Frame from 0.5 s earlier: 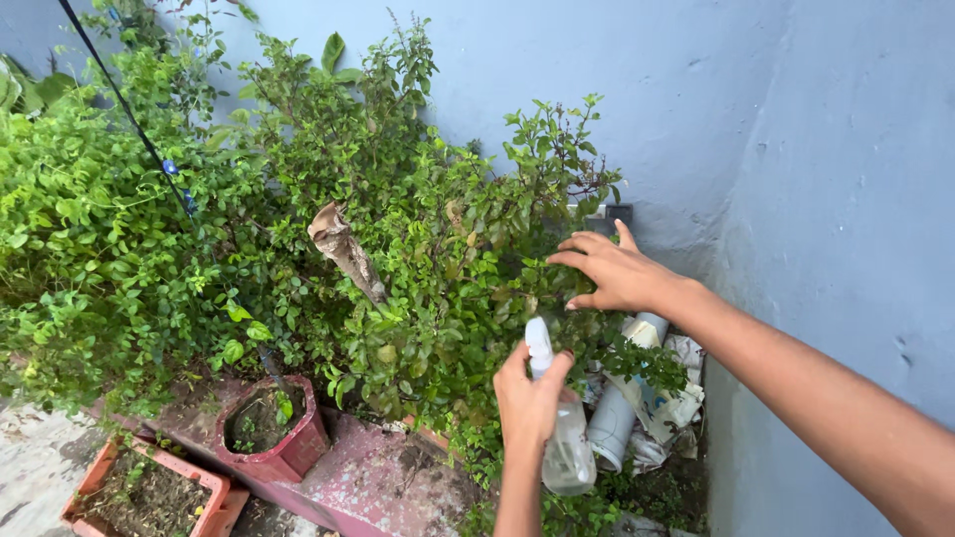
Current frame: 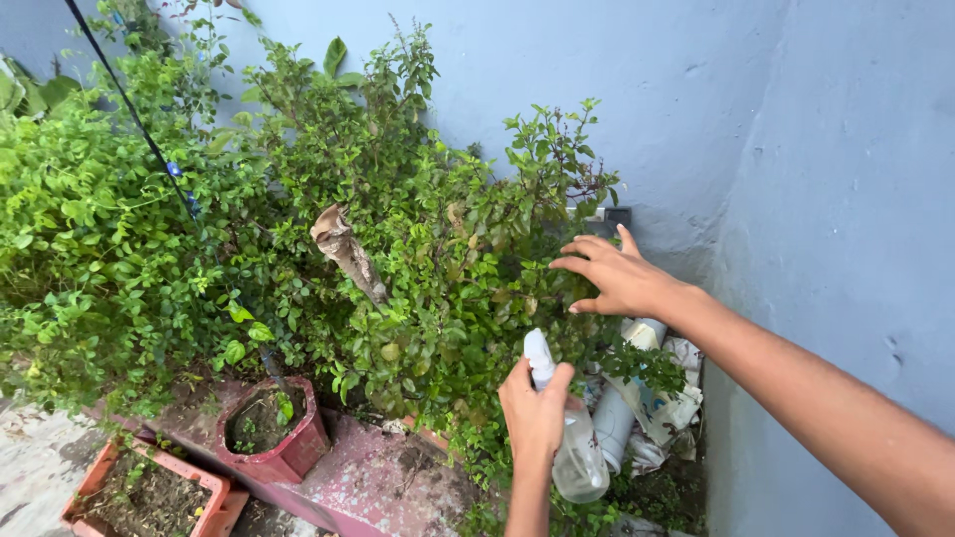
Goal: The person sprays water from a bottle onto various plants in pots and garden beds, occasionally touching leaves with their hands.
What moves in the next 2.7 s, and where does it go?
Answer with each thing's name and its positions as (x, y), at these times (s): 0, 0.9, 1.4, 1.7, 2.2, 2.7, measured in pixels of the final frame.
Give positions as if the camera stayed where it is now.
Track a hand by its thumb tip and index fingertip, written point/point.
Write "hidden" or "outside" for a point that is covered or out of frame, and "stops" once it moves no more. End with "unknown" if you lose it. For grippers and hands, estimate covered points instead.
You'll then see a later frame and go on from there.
clear spray bottle with white nozzle: (569, 434) (517, 366) (481, 346) (453, 346) (422, 347) (395, 323)
left hand: (568, 364)/(557, 368) (525, 296)/(513, 300) (483, 275)/(473, 279) (459, 271)/(451, 273) (433, 277)/(426, 277) (406, 258)/(406, 265)
right hand: (577, 313)/(556, 264) (523, 272)/(490, 239) (510, 261)/(475, 231) (523, 265)/(486, 229) (499, 256)/(483, 223) (418, 234)/(406, 210)

